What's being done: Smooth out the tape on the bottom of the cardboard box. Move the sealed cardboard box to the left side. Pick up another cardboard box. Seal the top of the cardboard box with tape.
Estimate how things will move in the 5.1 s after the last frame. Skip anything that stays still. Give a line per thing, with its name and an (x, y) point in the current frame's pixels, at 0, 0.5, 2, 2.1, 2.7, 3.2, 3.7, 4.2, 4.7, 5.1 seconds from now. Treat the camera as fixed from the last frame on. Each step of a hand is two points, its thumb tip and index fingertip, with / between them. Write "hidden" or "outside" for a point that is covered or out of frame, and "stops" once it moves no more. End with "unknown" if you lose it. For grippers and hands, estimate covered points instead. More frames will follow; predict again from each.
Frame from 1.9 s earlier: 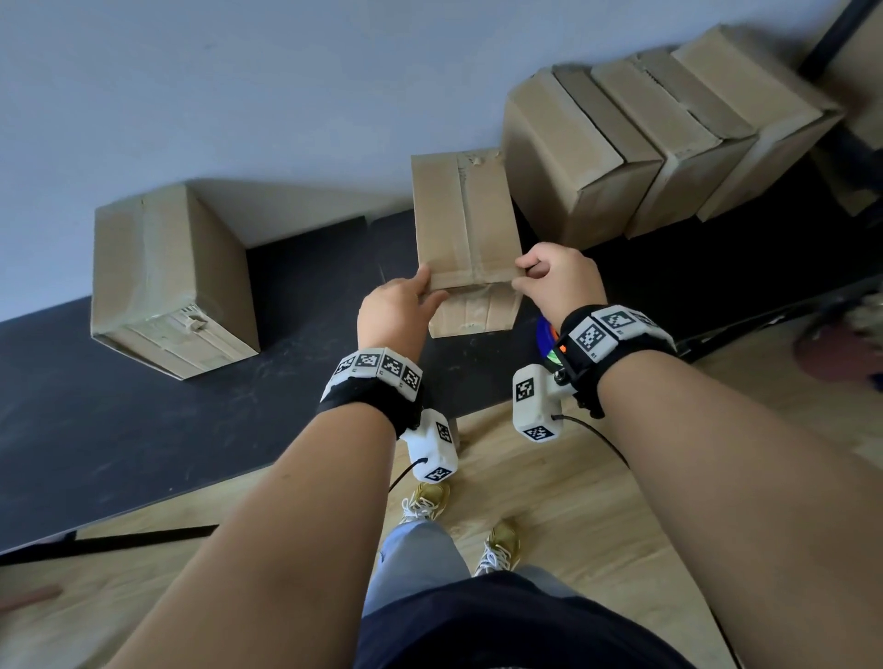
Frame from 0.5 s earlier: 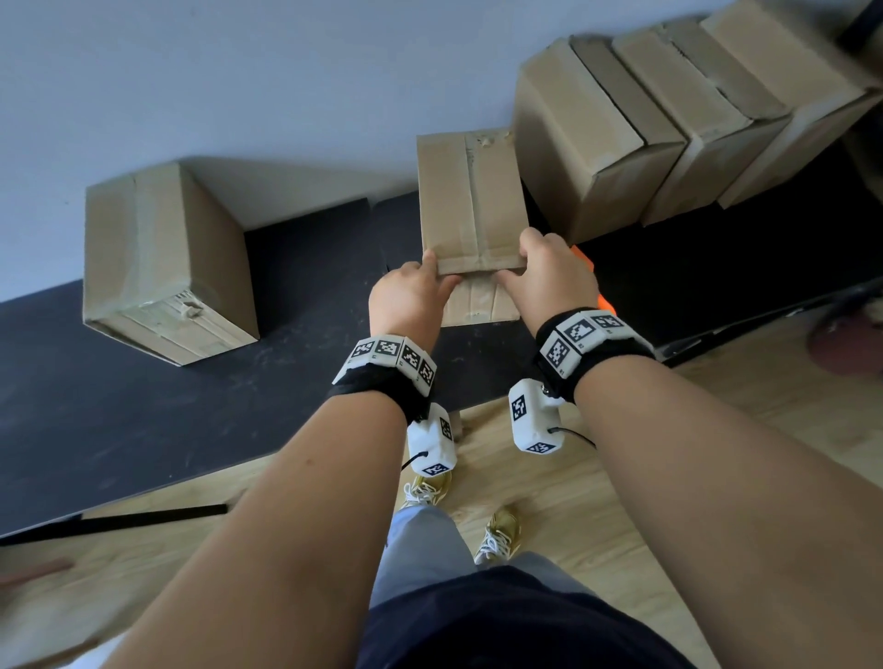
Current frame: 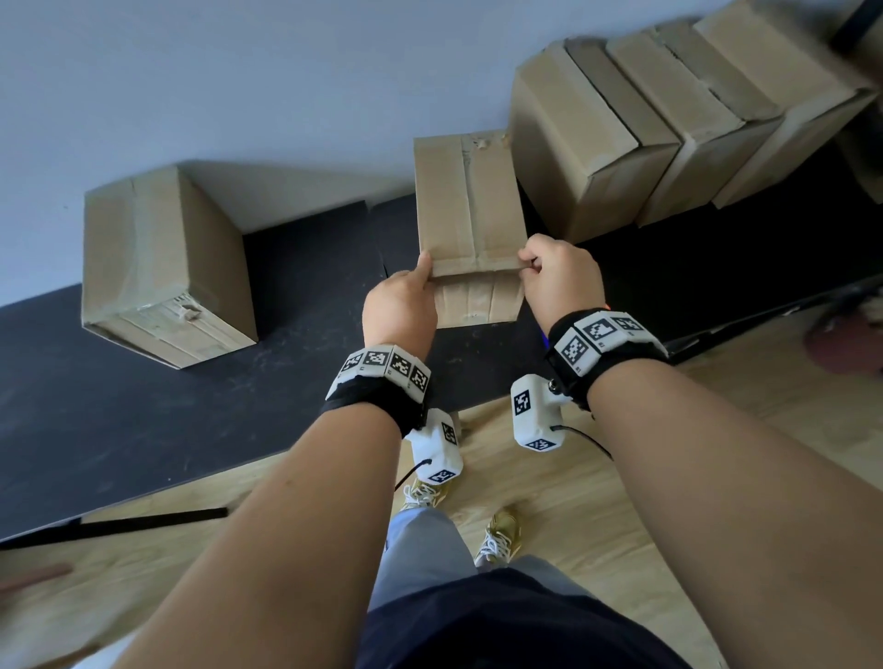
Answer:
brown cardboard box: (470, 225) (472, 224) (253, 245) (250, 243) (213, 253) stops
brown cardboard box: (589, 138) (589, 138) (589, 138) (589, 138) (589, 138) (589, 138) (589, 138) (547, 150) (507, 203) (514, 224)
orange and blue tape dispenser: (591, 293) (591, 293) (591, 293) (591, 293) (591, 293) (569, 299) (624, 294) (650, 263) (650, 208) (625, 163)
left hand: (420, 283)/(428, 251) (436, 273)/(428, 245) (151, 282)/(154, 269) (166, 272)/(163, 253) (412, 254)/(395, 220) (501, 260)/(477, 233) (629, 183)/(625, 106) (573, 199)/(602, 135) (570, 247)/(570, 196) (561, 131)/(576, 160)
right hand: (530, 269)/(520, 261) (525, 260)/(521, 252) (244, 266)/(248, 243) (264, 256)/(277, 234) (516, 275)/(526, 273) (547, 318)/(569, 337) (643, 252)/(652, 290) (682, 218)/(682, 256) (695, 176)/(700, 220) (687, 115)/(675, 161)

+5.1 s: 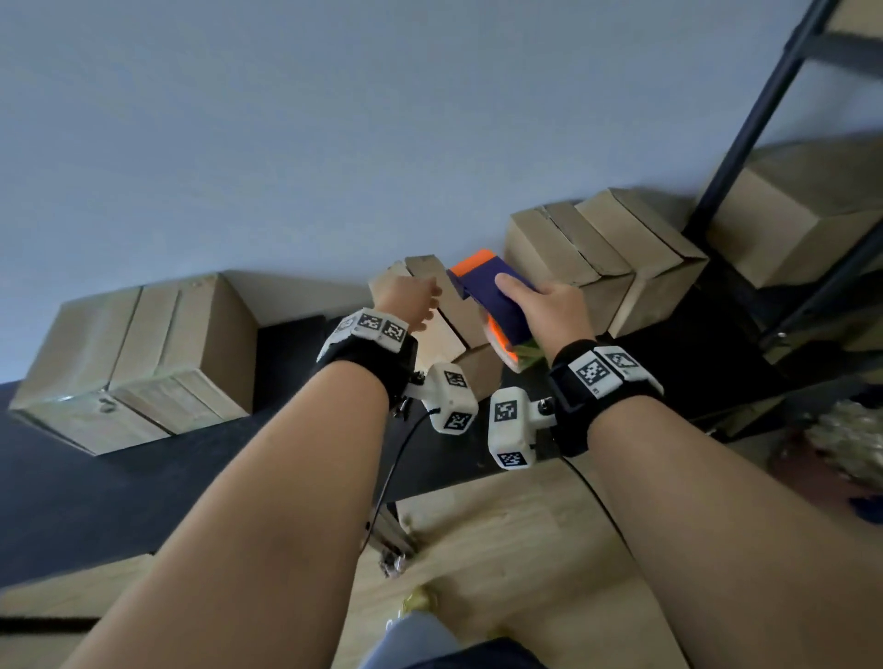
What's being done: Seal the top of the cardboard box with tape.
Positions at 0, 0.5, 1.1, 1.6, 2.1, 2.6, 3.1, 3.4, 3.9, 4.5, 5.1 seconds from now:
orange and blue tape dispenser: (494, 303) (454, 288) (439, 281) (450, 296) (448, 303) (451, 310) (446, 310) (443, 307) (469, 333) (477, 350) (479, 354)
left hand: (434, 281)/(447, 301) (411, 259)/(419, 292) (401, 253)/(393, 260) (373, 226)/(372, 233) (385, 239)/(387, 246) (392, 260)/(394, 264) (388, 280)/(388, 287) (396, 281)/(415, 280) (381, 290)/(415, 268) (426, 316)/(432, 294) (436, 320)/(447, 300)
right hand: (498, 279)/(502, 308) (453, 269)/(457, 288) (433, 255)/(439, 274) (439, 259)/(453, 290) (434, 270)/(456, 303) (438, 277)/(457, 305) (432, 278)/(449, 302) (437, 278)/(446, 300) (457, 303)/(478, 322) (470, 319)/(491, 339) (474, 329)/(489, 349)

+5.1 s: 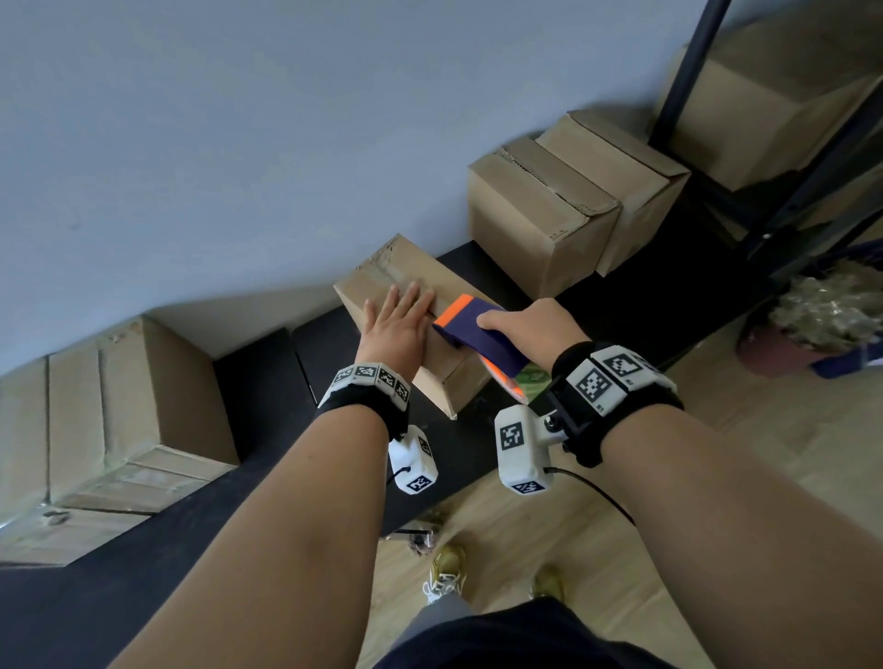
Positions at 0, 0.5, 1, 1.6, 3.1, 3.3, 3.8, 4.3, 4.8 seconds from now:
orange and blue tape dispenser: (486, 341) (541, 388) (537, 388) (548, 389) (532, 385) (531, 401) (549, 392) (559, 399) (553, 385)
left hand: (425, 313)/(429, 286) (426, 310)/(431, 289) (464, 376)/(446, 308) (469, 357)/(449, 308) (482, 331)/(472, 294) (484, 336)/(473, 296) (487, 336)/(469, 298) (488, 336)/(464, 298) (482, 327)/(457, 297)
right hand: (481, 320)/(504, 339) (534, 367)/(555, 382) (532, 367)/(551, 387) (545, 369)/(561, 382) (519, 362)/(524, 383) (530, 377)/(527, 386) (545, 363)/(546, 386) (559, 372)/(563, 392) (551, 360)/(558, 379)

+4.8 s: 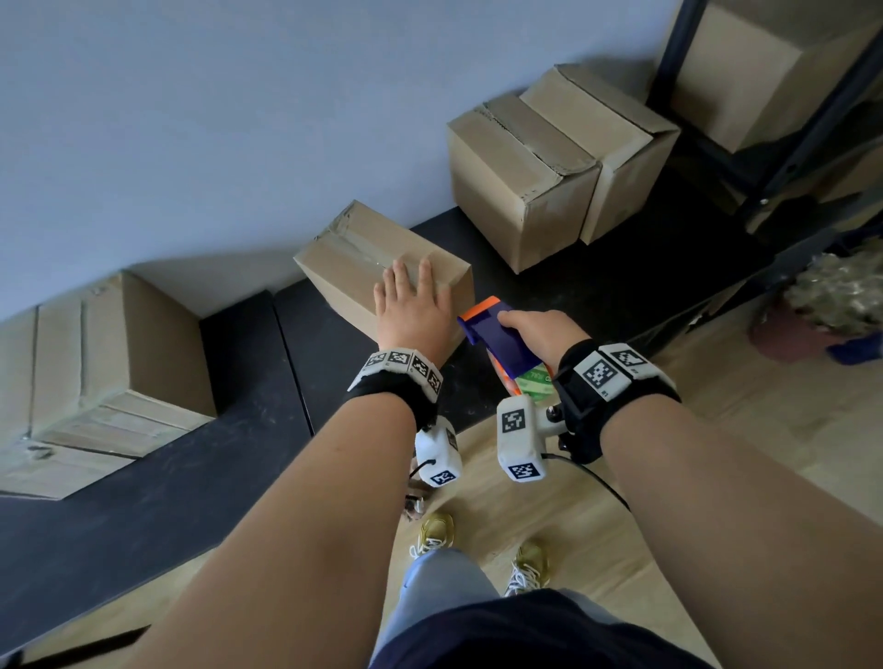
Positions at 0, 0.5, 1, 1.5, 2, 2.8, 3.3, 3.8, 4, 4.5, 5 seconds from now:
brown cardboard box: (382, 273) (382, 292) (379, 311) (403, 317) (403, 317) (403, 317) (403, 317) (403, 317) (403, 317) (383, 315) (389, 320)
orange and blue tape dispenser: (505, 345) (503, 301) (511, 277) (485, 275) (481, 271) (486, 281) (484, 285) (483, 286) (485, 287) (481, 285) (519, 319)
left hand: (440, 287)/(418, 257) (412, 333)/(409, 274) (454, 291)/(404, 282) (438, 224)/(441, 244) (413, 248)/(421, 254) (404, 214)/(406, 227) (398, 224)/(402, 231) (415, 232)/(420, 231) (413, 234)/(416, 229) (442, 320)/(424, 235) (441, 319)/(423, 235)
right hand: (502, 319)/(512, 340) (494, 270)/(512, 300) (513, 235)/(526, 275) (488, 234)/(503, 274) (484, 239)/(495, 271) (482, 247)/(499, 277) (476, 253)/(496, 281) (479, 256)/(500, 282) (475, 255)/(502, 281) (471, 256)/(495, 282) (514, 292)/(536, 315)

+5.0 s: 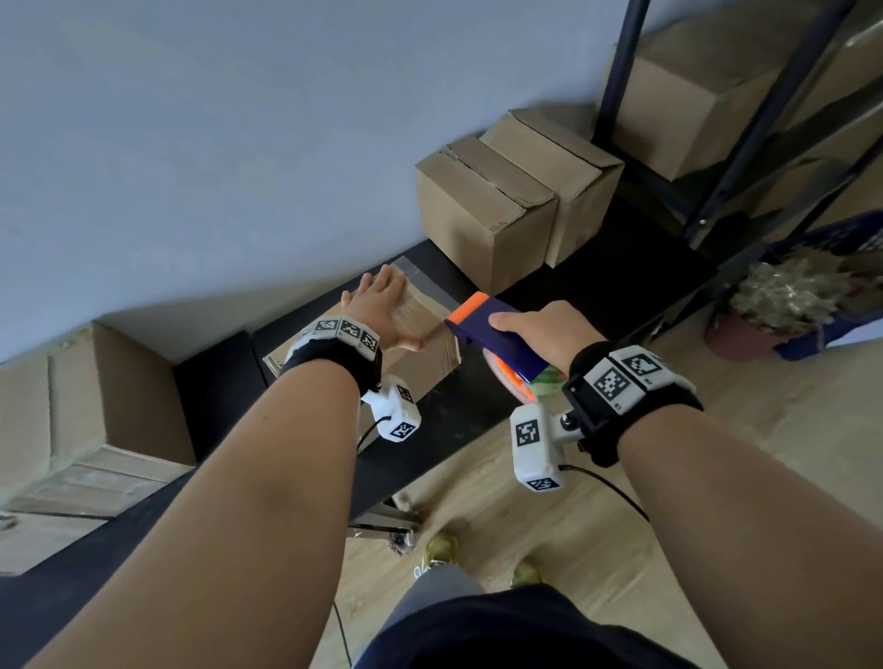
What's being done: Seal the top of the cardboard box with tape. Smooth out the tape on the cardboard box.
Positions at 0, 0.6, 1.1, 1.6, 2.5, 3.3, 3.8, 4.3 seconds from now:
brown cardboard box: (373, 352) (372, 355) (366, 353) (368, 354) (368, 351) (393, 350) (383, 353) (343, 322)
orange and blue tape dispenser: (499, 342) (502, 359) (497, 344) (505, 349) (485, 335) (470, 334) (457, 333) (457, 333)
left hand: (424, 347)/(401, 269) (442, 309)/(400, 272) (445, 309)/(403, 269) (445, 308)/(402, 268) (429, 299)/(393, 275) (376, 304)/(380, 309) (443, 318)/(374, 289) (397, 331)/(412, 282)
right hand: (493, 318)/(515, 338) (492, 335)/(515, 352) (489, 322)/(510, 337) (500, 323)/(504, 341) (478, 362)/(487, 341) (436, 308)/(433, 306) (459, 298)/(461, 304) (477, 292)/(476, 289)

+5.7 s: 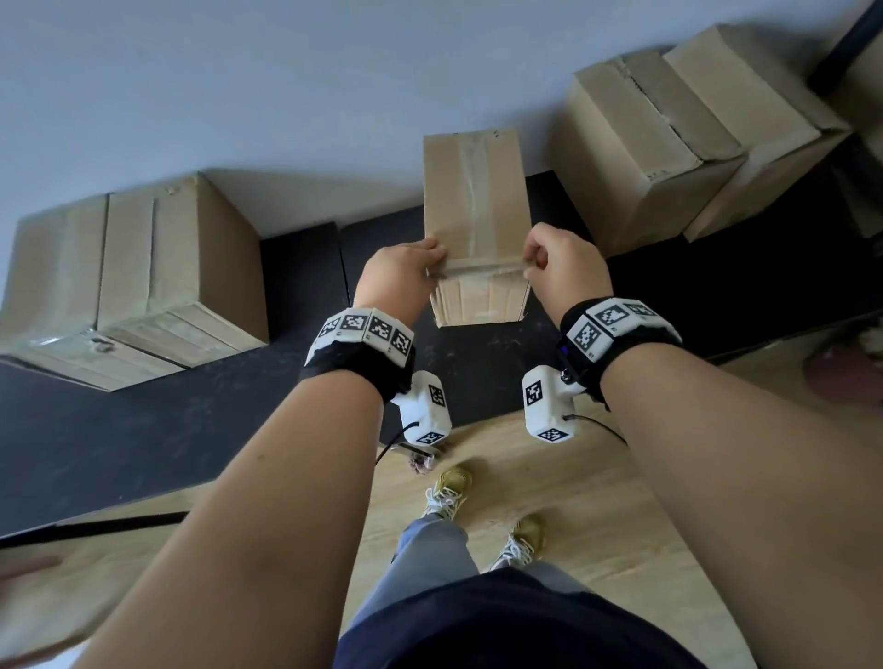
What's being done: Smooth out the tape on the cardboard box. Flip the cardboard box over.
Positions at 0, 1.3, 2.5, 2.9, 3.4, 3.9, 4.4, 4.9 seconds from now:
brown cardboard box: (477, 223) (478, 223) (479, 223) (477, 220) (472, 219) (436, 232) (431, 260) (437, 258)
left hand: (433, 274)/(441, 246) (454, 267)/(441, 247) (438, 276)/(445, 247) (426, 290)/(444, 244) (500, 234)/(482, 210) (442, 280)/(449, 244) (503, 252)/(487, 216) (512, 254)/(489, 216)
right hand: (536, 272)/(533, 263) (520, 268)/(535, 269) (527, 276)/(539, 275) (524, 275)/(536, 271) (560, 225)/(558, 244) (553, 217)/(560, 199) (584, 272)/(567, 265) (552, 311)/(583, 305)

